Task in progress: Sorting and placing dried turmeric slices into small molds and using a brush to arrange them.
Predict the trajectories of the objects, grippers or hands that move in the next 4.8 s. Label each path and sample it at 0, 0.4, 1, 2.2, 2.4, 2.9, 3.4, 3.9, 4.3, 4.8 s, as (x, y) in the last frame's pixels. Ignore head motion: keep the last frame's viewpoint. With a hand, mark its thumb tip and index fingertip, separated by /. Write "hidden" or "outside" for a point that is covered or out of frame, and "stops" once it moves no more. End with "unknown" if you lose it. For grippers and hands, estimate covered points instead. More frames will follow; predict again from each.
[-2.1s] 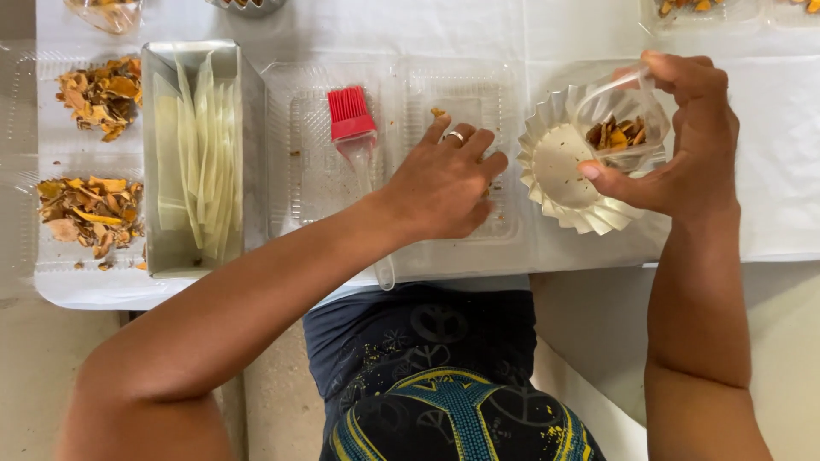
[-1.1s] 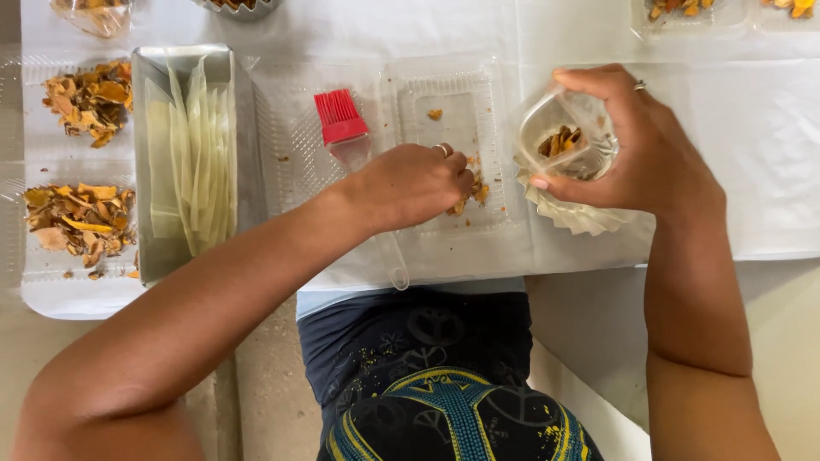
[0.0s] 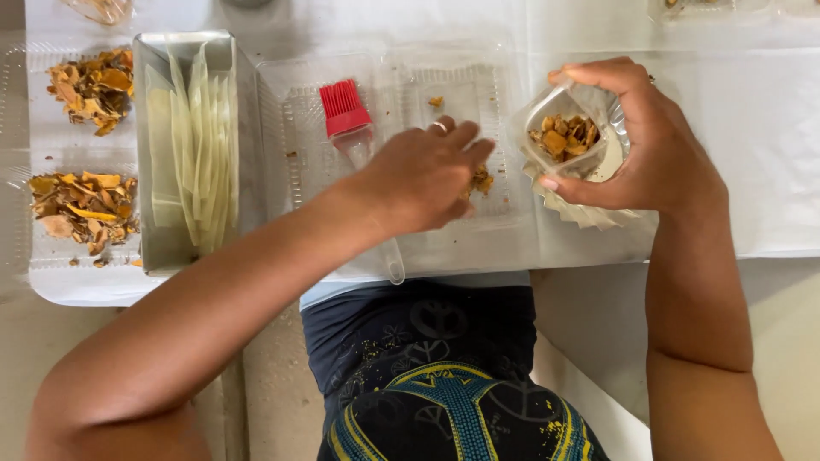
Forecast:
clear zip bag of turmeric slices: (566, 131) (562, 132) (560, 134) (581, 120) (575, 126) (575, 127) (574, 132) (571, 134) (565, 133) (575, 134)
small bunch of dried turmeric pieces: (479, 181) (484, 191) (484, 192) (488, 193) (480, 185) (460, 165) (465, 164) (478, 170) (475, 162) (562, 129)
left hand: (470, 215)/(489, 144) (459, 183)/(467, 186) (438, 178)/(462, 184) (502, 210)/(480, 150) (441, 173)/(463, 173) (426, 185)/(441, 175) (419, 179)/(452, 174) (422, 183)/(467, 177) (424, 175)/(452, 183) (548, 121)/(566, 116)
right hand: (545, 179)/(573, 72) (544, 185)/(565, 78) (544, 187)/(563, 80) (556, 168)/(609, 59) (549, 177)/(597, 69) (549, 179)/(599, 69) (549, 183)/(595, 72) (548, 181)/(588, 74) (541, 183)/(580, 74) (544, 181)/(581, 81)

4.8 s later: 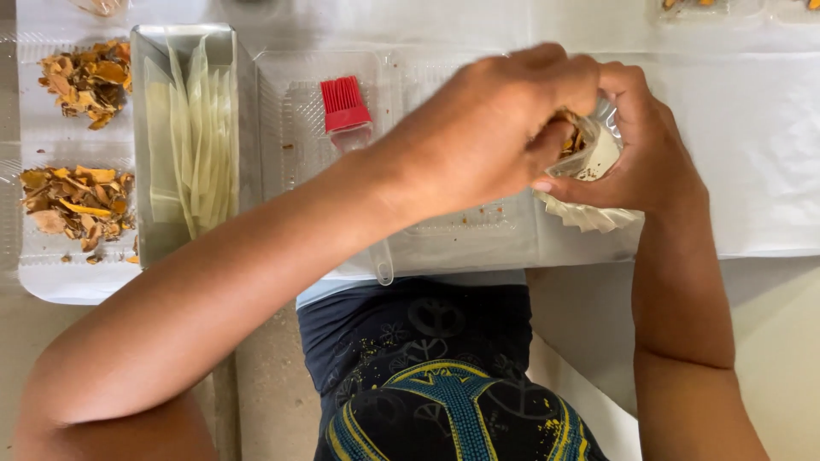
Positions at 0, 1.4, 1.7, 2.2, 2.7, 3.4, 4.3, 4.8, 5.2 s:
clear zip bag of turmeric slices: (577, 134) (571, 136) (569, 136) (567, 134) (554, 136) (562, 138) (580, 130) (567, 141) (526, 172)
left hand: (554, 120)/(572, 115) (462, 154)/(474, 161) (539, 107)/(544, 121) (435, 181)/(426, 184) (435, 185)/(442, 190) (456, 163)/(442, 180) (528, 117)/(550, 99) (528, 174)/(552, 146) (508, 159)/(482, 165)
right hand: (545, 180)/(583, 82) (552, 186)/(596, 75) (546, 185)/(588, 69) (547, 184)/(591, 72) (537, 189)/(571, 76) (542, 191)/(579, 79) (545, 179)/(603, 56) (504, 147)/(609, 60) (587, 128)/(560, 125)

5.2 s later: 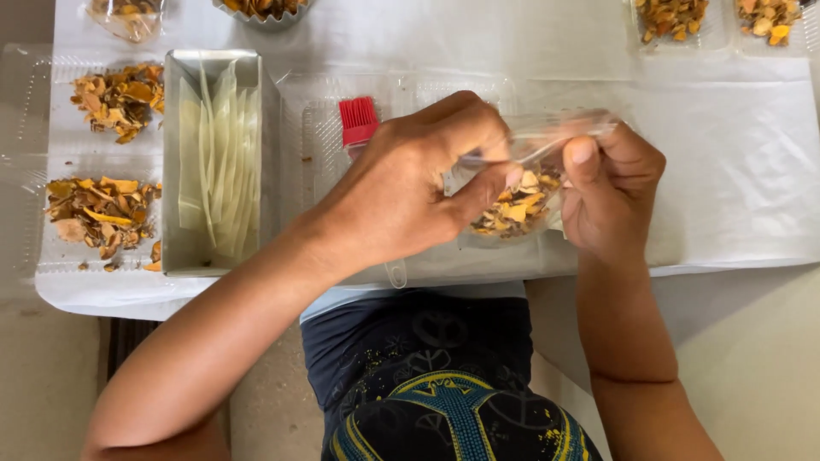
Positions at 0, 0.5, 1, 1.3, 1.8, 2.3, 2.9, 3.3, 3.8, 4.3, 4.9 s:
clear zip bag of turmeric slices: (528, 182) (511, 216) (503, 257) (522, 231) (316, 88) outside (195, 0) stops
red silicone brush with clear handle: (361, 143) (361, 143) (361, 143) (361, 143) (361, 143) (361, 143) (375, 184) (443, 90) (443, 13) outside outside
clear plastic clamshell tray: (400, 161) (400, 161) (400, 161) (400, 161) (400, 161) (400, 161) (404, 164) (480, 84) outside stops
fluted metal mold with pale bottom: (584, 176) (584, 176) (584, 176) (584, 176) (584, 176) (607, 171) (630, 173) (711, 158) (709, 146) (697, 161) (697, 161)
fluted metal mold of turmeric slices: (263, 8) (263, 8) (263, 8) (263, 8) (263, 8) (263, 8) (263, 8) (263, 8) (263, 8) (263, 8) outside
left hand: (514, 167)/(491, 172) (488, 170)/(497, 179) (474, 216)/(469, 234) (473, 218)/(488, 204) outside outside (362, 94)/(378, 88) (422, 9)/(433, 6) outside outside (295, 12)/outside
right hand: (580, 143)/(555, 142) (538, 182)/(535, 169) (568, 230)/(544, 216) (622, 214)/(606, 220) (680, 192)/(679, 167) (664, 180)/(694, 152) (692, 187)/(717, 159) (759, 186)/(792, 167) (755, 176)/(788, 161) (808, 208)/(786, 232) (639, 219)/(681, 181)

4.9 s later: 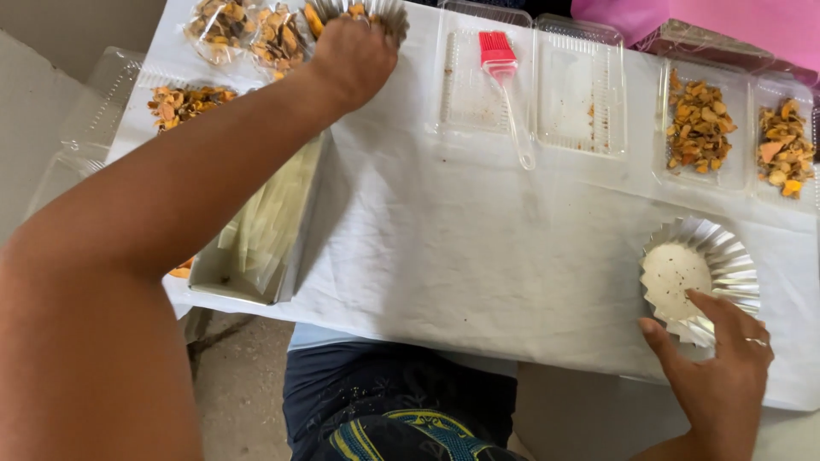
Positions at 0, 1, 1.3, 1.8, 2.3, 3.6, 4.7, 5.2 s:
red silicone brush with clear handle: (507, 92) (507, 92) (507, 92) (507, 92) (507, 92) (290, 291) (344, 290) (327, 286)
fluted metal mold with pale bottom: (698, 282) (574, 280) (579, 287) (584, 273) (596, 279) (587, 274) stops
fluted metal mold of turmeric slices: (359, 23) (477, 236) (485, 246) (475, 245) (457, 246) stops
dried turmeric slice: hidden hidden hidden hidden hidden hidden (592, 285) (557, 263)
left hand: (368, 64)/(371, 51) (445, 288)/(458, 301) (264, 232)/(254, 233) (408, 238)/(418, 233) (499, 99)/(521, 78) (325, 258)/(290, 265) (385, 279)/(368, 259) (363, 274)/(357, 263)
right hand: (646, 324)/(693, 298) (563, 309)/(583, 298) (578, 333)/(593, 326) (550, 324)/(550, 287) (555, 331)/(566, 307) (417, 234)/(420, 232) (608, 282)/(600, 283) (448, 276)/(443, 262)

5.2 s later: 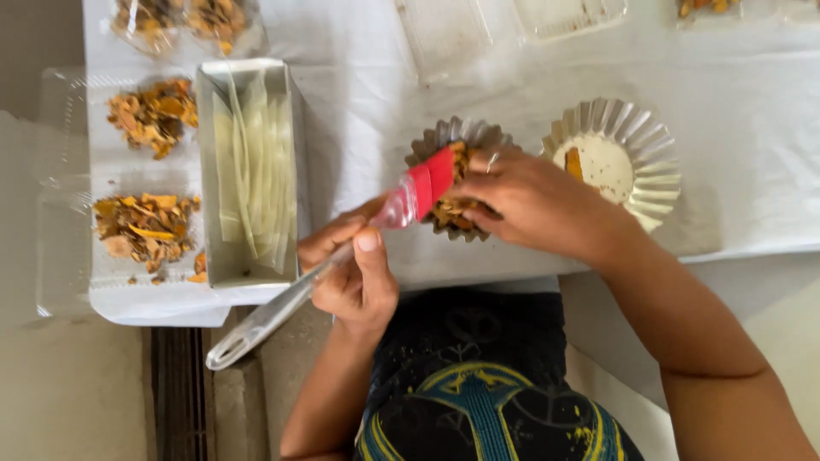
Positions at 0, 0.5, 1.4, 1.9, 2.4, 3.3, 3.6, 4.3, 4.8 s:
red silicone brush with clear handle: (340, 256) (410, 244) (332, 247) (336, 248) (389, 275) (330, 273) (349, 268) (420, 277) (347, 256)
dried turmeric slice: hidden (490, 167) (596, 161) (596, 161) (596, 161) hidden hidden hidden hidden
left hand: (369, 232)/(361, 223) (434, 221)/(433, 220) (358, 230)/(354, 221) (366, 223)/(367, 221) (427, 245)/(424, 239) (359, 242)/(355, 230) (386, 234)/(381, 222) (451, 257)/(448, 245) (377, 239)/(364, 228)
right hand: (461, 212)/(453, 200) (492, 171)/(493, 166) (493, 190)/(488, 182) (477, 181)/(479, 185) (484, 160)/(481, 155) (484, 217)/(491, 207) (492, 203)/(507, 206) (516, 173)/(512, 176) (538, 161)/(527, 149)

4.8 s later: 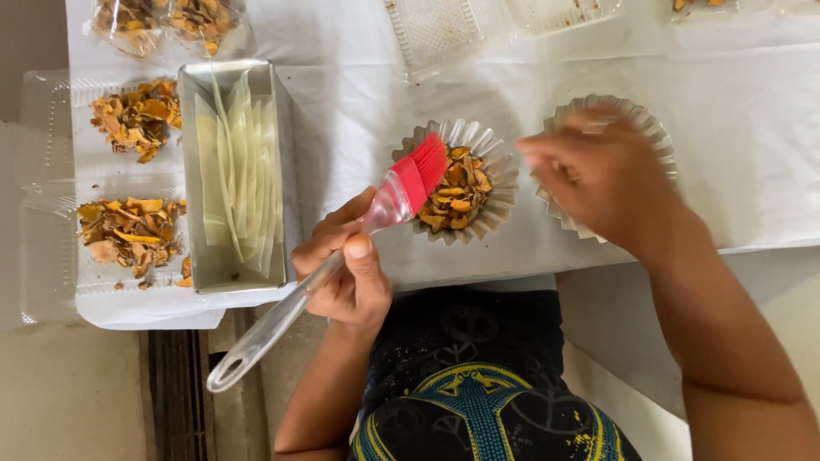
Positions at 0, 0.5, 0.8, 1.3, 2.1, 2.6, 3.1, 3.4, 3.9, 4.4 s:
red silicone brush with clear handle: (336, 260) (322, 271) (351, 265) (394, 276) (317, 256) (319, 256) (354, 275) (364, 277) (331, 214) (333, 205)
dried turmeric slice: hidden hidden hidden hidden hidden hidden hidden (467, 164) (582, 194) (580, 201)
left hand: (363, 243)/(351, 231) (342, 250)/(343, 246) (380, 242)/(378, 240) (427, 252)/(424, 239) (314, 253)/(314, 237) (329, 242)/(334, 237) (381, 265)/(374, 252) (397, 251)/(395, 240) (328, 216)/(326, 197) (354, 193)/(324, 202)
right hand: (530, 159)/(519, 147) (492, 170)/(468, 172) (485, 185)/(490, 178) (485, 178)/(483, 166) (444, 206)/(446, 197) (452, 217)/(460, 212) (471, 187)/(461, 158) (474, 188)/(471, 163) (585, 187)/(598, 161) (485, 247)/(501, 244)

